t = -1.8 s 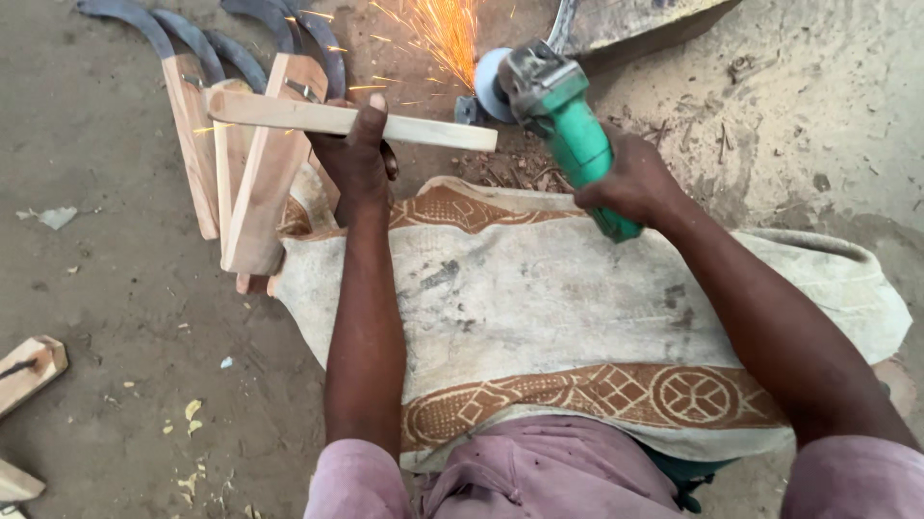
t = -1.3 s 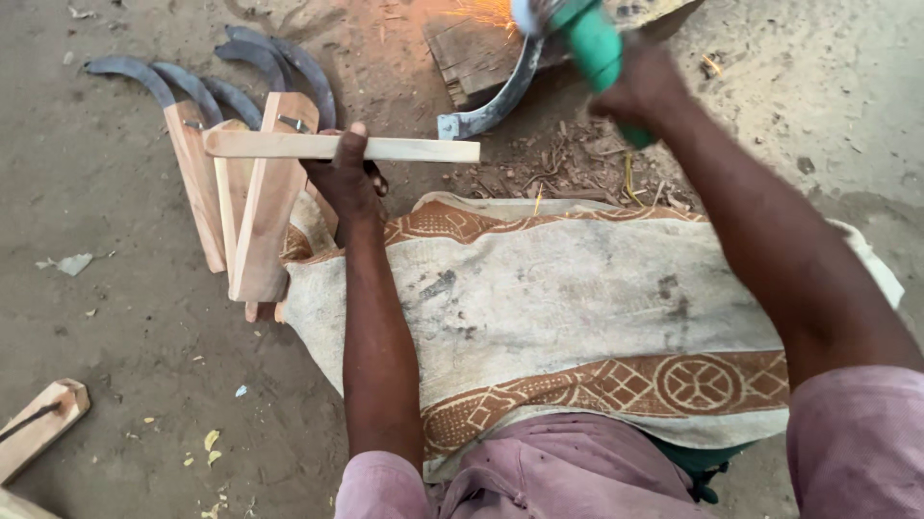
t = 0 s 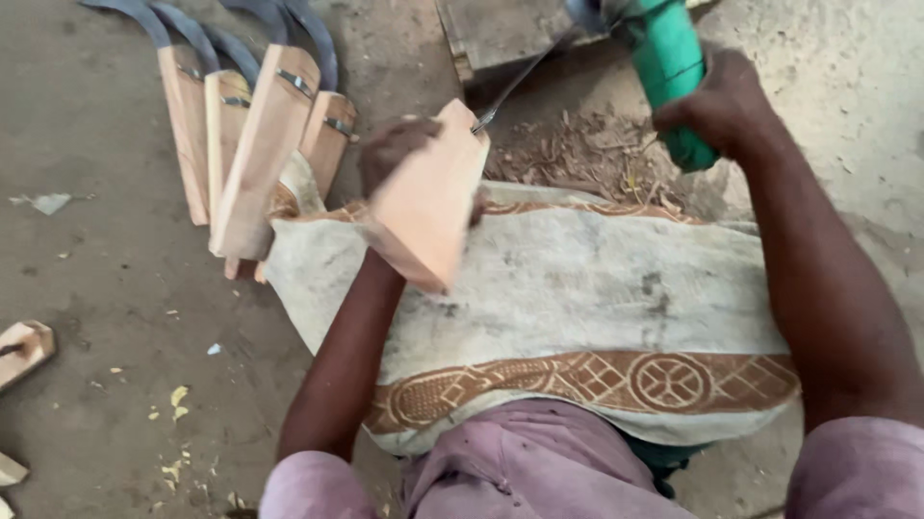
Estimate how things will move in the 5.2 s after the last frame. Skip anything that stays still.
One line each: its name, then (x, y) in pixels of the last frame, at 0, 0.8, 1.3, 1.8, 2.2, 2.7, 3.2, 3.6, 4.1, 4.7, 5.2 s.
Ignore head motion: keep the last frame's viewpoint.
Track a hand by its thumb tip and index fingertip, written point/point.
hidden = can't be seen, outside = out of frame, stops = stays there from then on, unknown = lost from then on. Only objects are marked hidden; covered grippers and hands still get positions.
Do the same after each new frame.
green angle grinder: (664, 58) (631, 98) (649, 85) (752, 61) (790, 75) (779, 81) (878, 81) (882, 120) (839, 120) (784, 165) (765, 176)
curved blade on yellow-tipped wooden base: (430, 195) (515, 240) (379, 242) hidden hidden hidden (414, 34) (498, 94) (492, 146) (491, 131) (191, 379)
left hand: (468, 191)/(442, 171) (567, 248)/(567, 249) (557, 240)/(549, 215) (550, 199)/(531, 161) (522, 173)/(493, 126) (544, 121)/(499, 56) (506, 15)/outside (480, 2)/outside (517, 72)/(466, 47) (514, 122)/(456, 65) (270, 231)/(243, 215)
right hand: (653, 126)/(669, 75) (636, 171)/(657, 123) (622, 144)/(636, 128) (688, 135)/(716, 95) (730, 152)/(766, 109) (717, 163)/(764, 118) (779, 155)/(813, 107) (833, 138)/(847, 121) (798, 142)/(831, 90) (769, 127)/(801, 86) unknown

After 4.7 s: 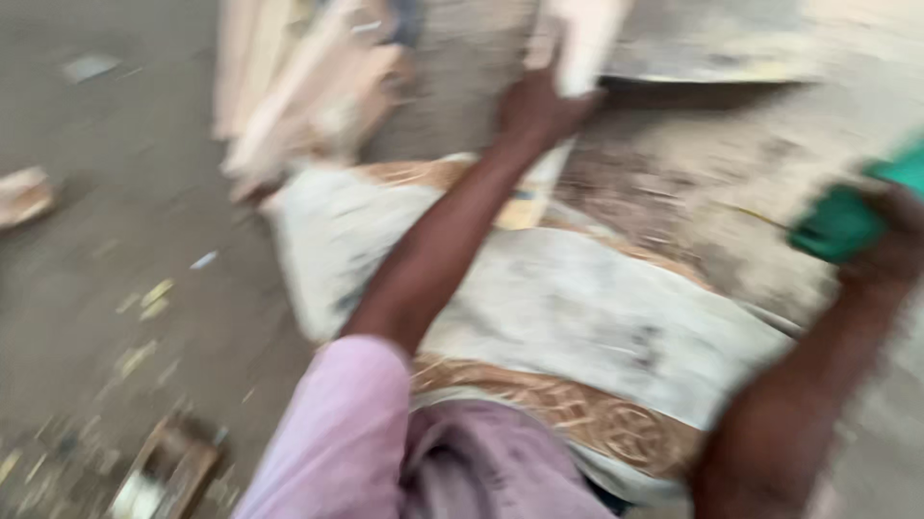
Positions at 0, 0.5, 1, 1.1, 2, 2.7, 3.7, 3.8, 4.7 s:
green angle grinder: (873, 202) (843, 212) (820, 220) (822, 214) (852, 260) (813, 165) (784, 206) (796, 211) (726, 146)
curved blade on yellow-tipped wooden base: (563, 101) (212, 283) stops
curved blade on pale wooden base: (303, 89) (303, 89) (303, 89) (314, 98) (380, 132) (630, 221) (588, 243) (589, 239) (613, 228)
left hand: (598, 90)/(557, 13) (322, 133)/(299, 111) (296, 101)/(288, 105) (287, 93)/(290, 101) (388, 85)/(431, 78) (613, 249)/(610, 221) (610, 253)/(589, 209) (613, 253)/(592, 220) (627, 269)/(603, 260)

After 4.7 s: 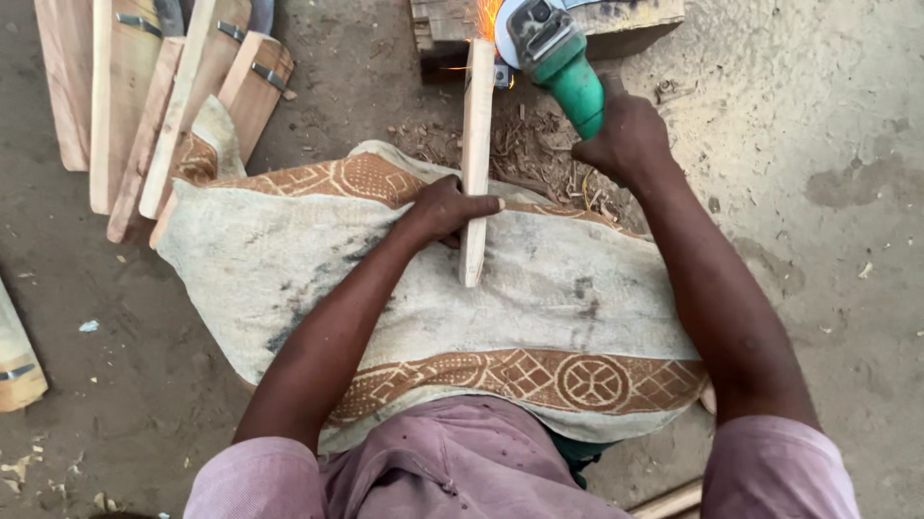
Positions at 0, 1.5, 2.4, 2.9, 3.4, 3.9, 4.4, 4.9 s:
green angle grinder: (563, 69) (580, 60) (583, 77) (632, 122) (576, 86) (584, 66) (586, 36) (614, 13)
right hand: (580, 145)/(605, 74) (577, 107)/(605, 60) (584, 120)/(609, 74) (592, 93)/(614, 75) (587, 133)/(609, 91) (579, 122)/(606, 68) (582, 106)/(617, 60) (594, 91)/(633, 50)

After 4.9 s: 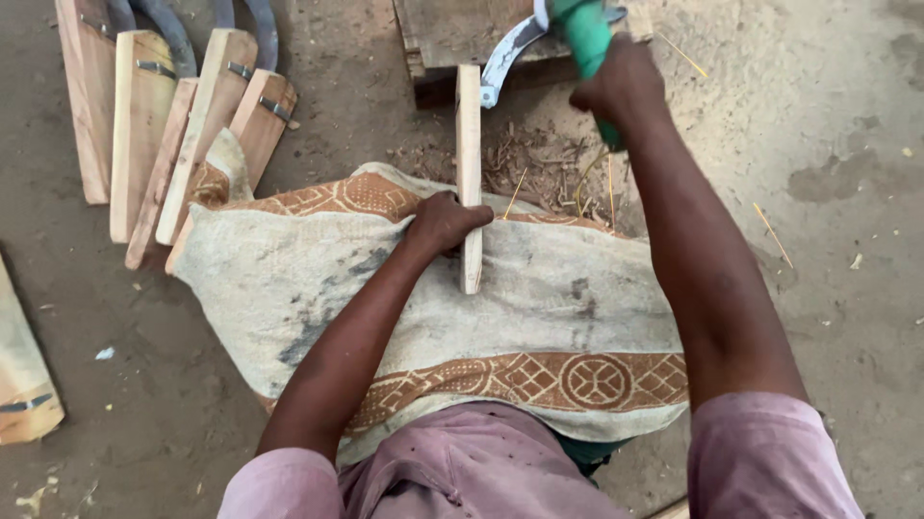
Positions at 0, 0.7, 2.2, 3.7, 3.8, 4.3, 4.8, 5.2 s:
green angle grinder: (585, 35) (568, 66) (517, 106) (552, 98) (557, 96) (527, 124) (530, 111) (574, 92)
curved blade on pale wooden base: (469, 173) (463, 169) (450, 227) (454, 226) (449, 222) (441, 224) stops
left hand: (486, 214)/(466, 219) (480, 211)/(463, 217) (466, 210)/(456, 212) (469, 204)/(462, 196) (465, 205)/(457, 202) (456, 200)/(451, 194) (455, 214)/(450, 208) (457, 209)/(448, 203)
right hand: (574, 105)/(607, 66) (567, 135)/(596, 90) (534, 183)/(552, 104) (551, 169)/(570, 88) (556, 160)/(578, 89) (543, 195)/(548, 110) (537, 183)/(560, 123) (565, 163)/(592, 131)

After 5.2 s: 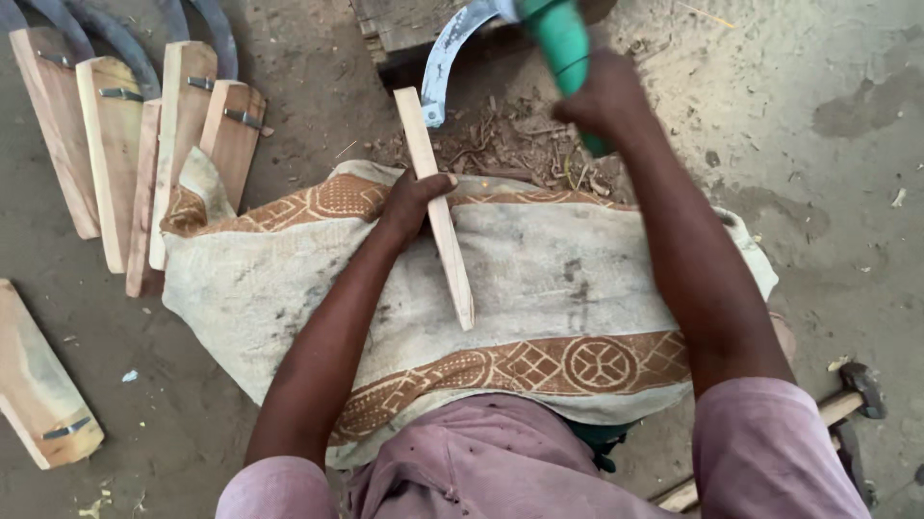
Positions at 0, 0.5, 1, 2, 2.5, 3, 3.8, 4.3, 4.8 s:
green angle grinder: (559, 35) (487, 62) (535, 44) (611, 65) (567, 55) (539, 64) (635, 88) (612, 97) (560, 77)
curved blade on pale wooden base: (435, 202) (437, 205) (446, 205) (454, 202) stops
left hand: (448, 184)/(440, 178) (451, 184)/(443, 187) (459, 187)/(450, 185) (466, 186)/(453, 183) (470, 184)/(456, 181) (471, 183)/(457, 182) (472, 184)/(451, 162) (472, 186)/(457, 171) (467, 180)/(452, 160)
right hand: (557, 117)/(585, 75) (522, 141)/(537, 101) (543, 124)/(569, 88) (579, 84)/(614, 41) (557, 101)/(588, 55) (542, 106)/(563, 64) (597, 68)/(612, 61) (570, 78)/(589, 65) (546, 99)/(562, 67)

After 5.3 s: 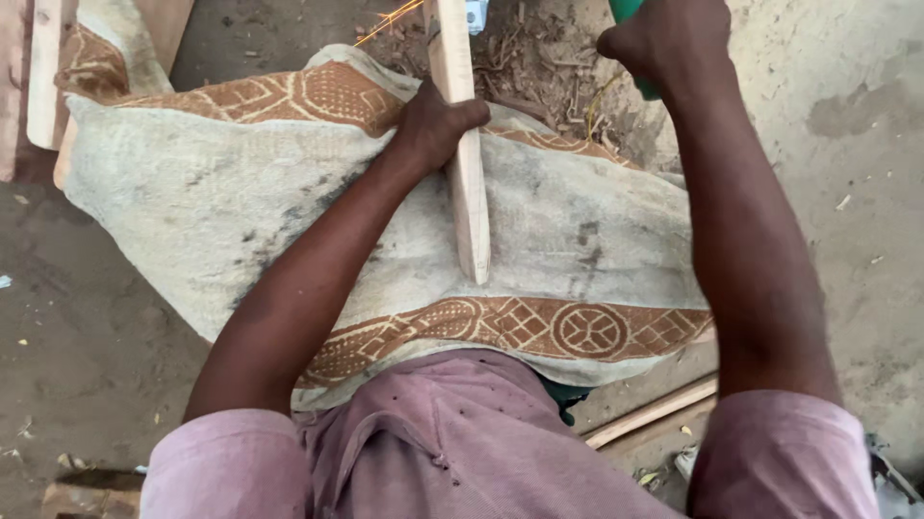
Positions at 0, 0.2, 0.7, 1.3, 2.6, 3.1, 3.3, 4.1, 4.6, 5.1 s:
green angle grinder: (625, 14) (661, 73) (589, 8) outside outside outside outside (542, 16) (508, 14) (511, 10)
curved blade on pale wooden base: (461, 130) (463, 133) (461, 126) (430, 132) (432, 158) (438, 149) (447, 156) (398, 130) (388, 130) (385, 133)
left hand: (484, 112)/(467, 90) (483, 114)/(468, 81) (479, 116)/(464, 94) (452, 106)/(439, 109) (450, 123)/(441, 128) (462, 116)/(452, 126) (465, 113)/(459, 129) (423, 97)/(418, 108) (409, 95)/(408, 107) (406, 98)/(399, 104)
right hand: (609, 40)/(645, 14) (630, 28)/(651, 15) (574, 73)/(609, 2) (544, 68)/outside (549, 66)/(584, 13) unknown

